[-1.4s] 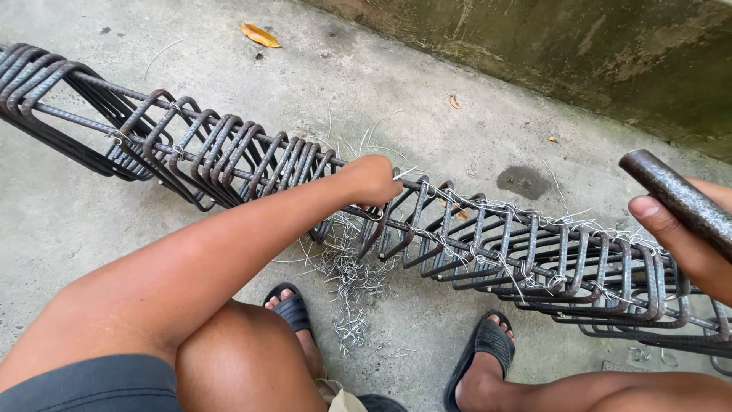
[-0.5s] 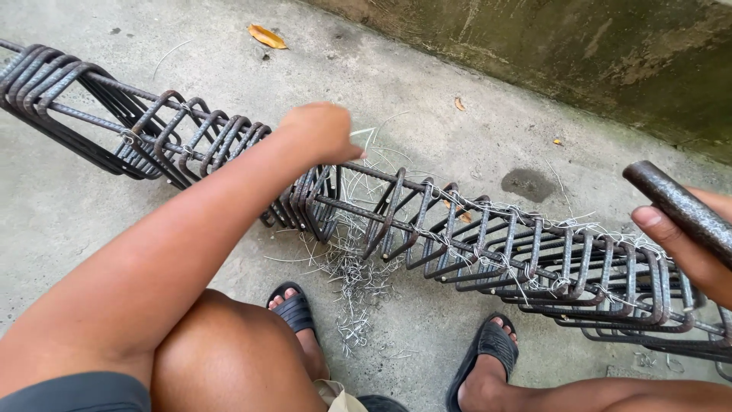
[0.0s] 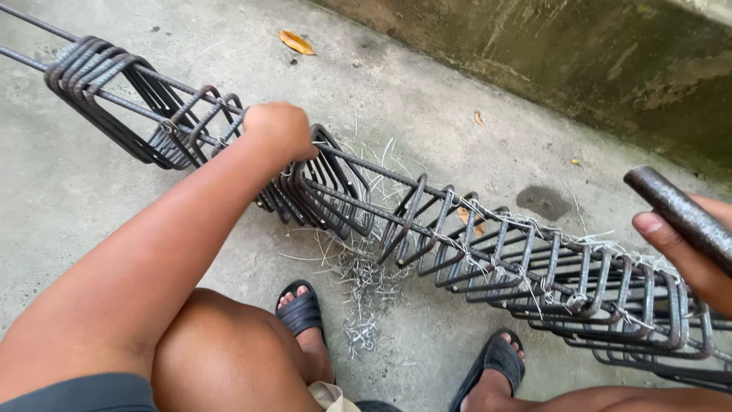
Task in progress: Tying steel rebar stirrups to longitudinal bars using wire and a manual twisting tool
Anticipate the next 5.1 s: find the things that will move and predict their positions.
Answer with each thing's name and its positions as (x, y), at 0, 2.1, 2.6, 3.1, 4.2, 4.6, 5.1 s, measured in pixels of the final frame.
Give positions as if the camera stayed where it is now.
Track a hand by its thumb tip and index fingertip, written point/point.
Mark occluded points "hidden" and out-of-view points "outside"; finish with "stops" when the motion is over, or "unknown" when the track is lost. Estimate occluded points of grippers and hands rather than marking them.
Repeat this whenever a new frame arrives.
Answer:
T-handled steel hook twisting tool: (683, 214) hidden hidden (671, 283) (649, 299) (681, 190) (638, 180)
piece of silver tie wire: hidden hidden (387, 115) (398, 111) (402, 90) (530, 171) (547, 168)
bunch of loose rebar stirrups: (286, 177) (251, 131) stops
left hand: (312, 155)/(285, 142) (385, 137)/(383, 138) (374, 130)/(375, 128) (388, 115)/(384, 110) (416, 103)/(415, 105) (535, 172)/(560, 154) (549, 169)/(587, 156)

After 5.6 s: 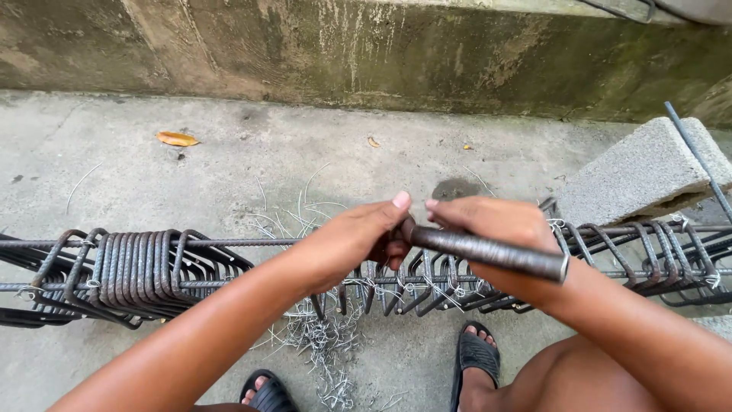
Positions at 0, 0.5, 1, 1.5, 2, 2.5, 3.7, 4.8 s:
T-handled steel hook twisting tool: (489, 252) (550, 210) (501, 258) (490, 244) (503, 298) (574, 352) (491, 229) (510, 163)
piece of silver tie wire: (416, 217) (429, 237) (435, 258) (433, 254) (442, 291) (397, 289) (419, 209) (456, 191)
left hand: (400, 195)/(410, 238) (423, 247)/(418, 245) (425, 272)/(412, 272) (420, 262)/(393, 268) (425, 305)/(396, 312) (419, 399)/(420, 391) (405, 205)/(411, 241) (439, 226)/(461, 194)
right hand: (447, 223)/(431, 212) (478, 221)/(448, 197) (447, 275)/(440, 259) (435, 261)/(432, 258) (452, 306)/(448, 301) (482, 390)/(489, 386) (451, 221)/(434, 213) (466, 189)/(453, 191)

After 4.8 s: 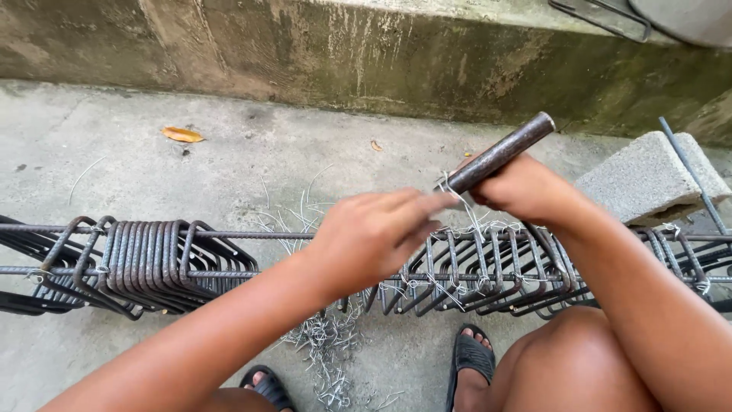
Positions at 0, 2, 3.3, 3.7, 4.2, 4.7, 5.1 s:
T-handled steel hook twisting tool: (500, 166) (540, 276) (321, 356) (313, 349) (318, 357) (334, 336) (321, 337)
piece of silver tie wire: (448, 190) (302, 211) (312, 232) (308, 227) (299, 208) (306, 205) (324, 226)
left hand: (432, 220)/(453, 190) (303, 230)/(302, 233) (304, 227)/(312, 237) (301, 224)/(310, 234) (303, 218)/(309, 230) (309, 216)/(311, 221) (312, 230)/(314, 228)
right hand: (457, 190)/(445, 192) (579, 288)/(611, 290) outside outside/(308, 390) outside/(301, 403) (351, 359)/(337, 365) (330, 358)/(322, 365)

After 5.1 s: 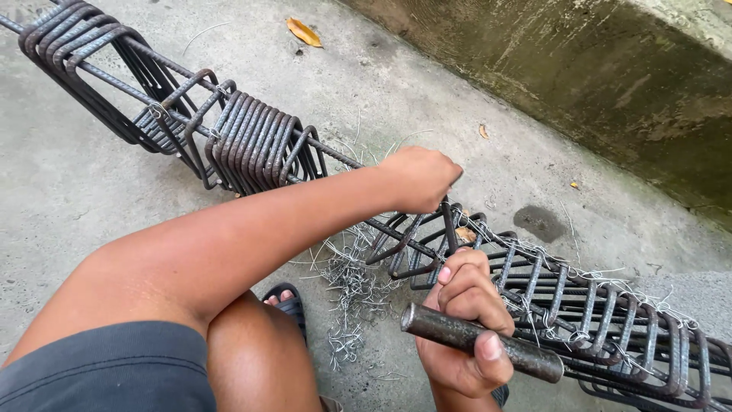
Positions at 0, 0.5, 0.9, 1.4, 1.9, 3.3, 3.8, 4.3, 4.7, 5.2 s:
T-handled steel hook twisting tool: (469, 307) (515, 303) (526, 296) (568, 253) (581, 267) (573, 191) (531, 119) (448, 91) (439, 91) (471, 81)
piece of silver tie wire: (448, 189) (441, 170) (442, 175) (446, 188) (440, 183) (432, 187) (428, 182) (430, 179) (426, 185) (425, 189)
single rectangular rebar stirrup: (400, 240) (400, 240) (400, 240) (400, 240) (400, 240) (400, 240) (400, 240) (400, 240) (400, 240) (419, 216)
left hand: (436, 187)/(435, 186) (434, 176)/(427, 183) (437, 181)/(429, 183) (440, 191)/(429, 193) (433, 180)/(424, 184) (431, 180)/(426, 178) (432, 183)/(425, 182) (428, 183)/(422, 185) (433, 196)/(404, 182) (415, 252)/(396, 233)
right hand: (483, 335)/(450, 331) (579, 357)/(509, 346) (598, 351)/(530, 339) (692, 294)/(621, 310) (679, 302)/(621, 312) (686, 177)/(639, 198) (619, 49)/(601, 86) (470, 11)/(484, 31) (457, 12)/(456, 35) outside/(501, 18)

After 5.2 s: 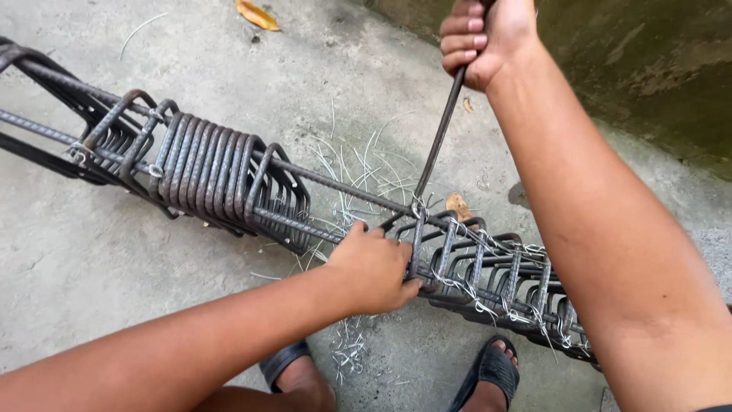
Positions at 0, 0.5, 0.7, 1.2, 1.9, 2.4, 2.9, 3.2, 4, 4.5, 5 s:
T-handled steel hook twisting tool: (457, 82) (443, 91) (408, 98) (371, 95) (346, 103) (216, 212) (314, 356) outside (522, 363) (548, 338) (548, 346)
piece of silver tie wire: (419, 208) (426, 212) (424, 215) (425, 210) (427, 212) (427, 216) (428, 219) (429, 228) (431, 223) stops
single rectangular rebar stirrup: (415, 243) (418, 244) (418, 246) (417, 245) (414, 247) (405, 271) (409, 268) (409, 268) (412, 259) stops
left hand: (416, 285)/(392, 262) (415, 281)/(393, 259) (412, 282)/(392, 260) (411, 281)/(393, 258) (407, 280)/(391, 255) (416, 282)/(399, 253) outside (384, 219)/(388, 194) (391, 293)/(432, 201) (391, 291)/(428, 201) (391, 288)/(426, 200)
right hand: outside/(486, 9) outside/(472, 13) outside/(416, 15) outside/(332, 24) (292, 9)/(301, 50) (180, 190)/(226, 219) (327, 359)/(351, 353) outside outside/(515, 397) (605, 401)/(558, 346) (574, 389)/(568, 354)

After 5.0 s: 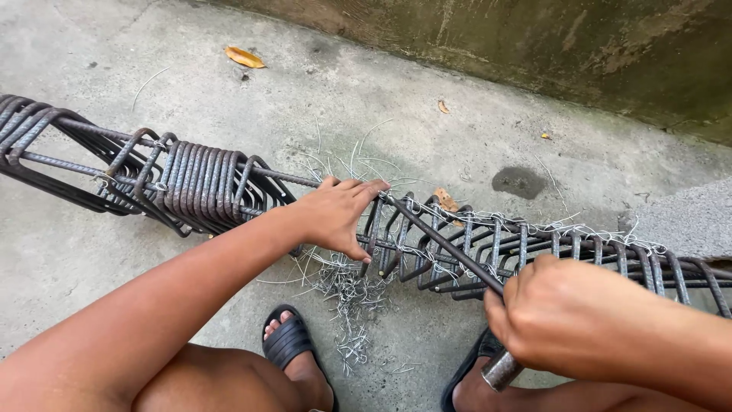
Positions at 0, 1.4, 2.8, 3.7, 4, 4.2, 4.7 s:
T-handled steel hook twisting tool: (486, 280) (558, 223) (421, 262) (469, 220) (448, 232) (458, 217) (454, 197)
left hand: (363, 262)/(384, 182) (372, 254)/(392, 183) (373, 270)/(387, 185) stops
right hand: (510, 312)/(504, 284) (562, 302)/(542, 285) (448, 319)/(453, 312) (484, 285)/(487, 270) (481, 292)/(478, 283) (483, 287)/(480, 268) (458, 271)/(468, 267)

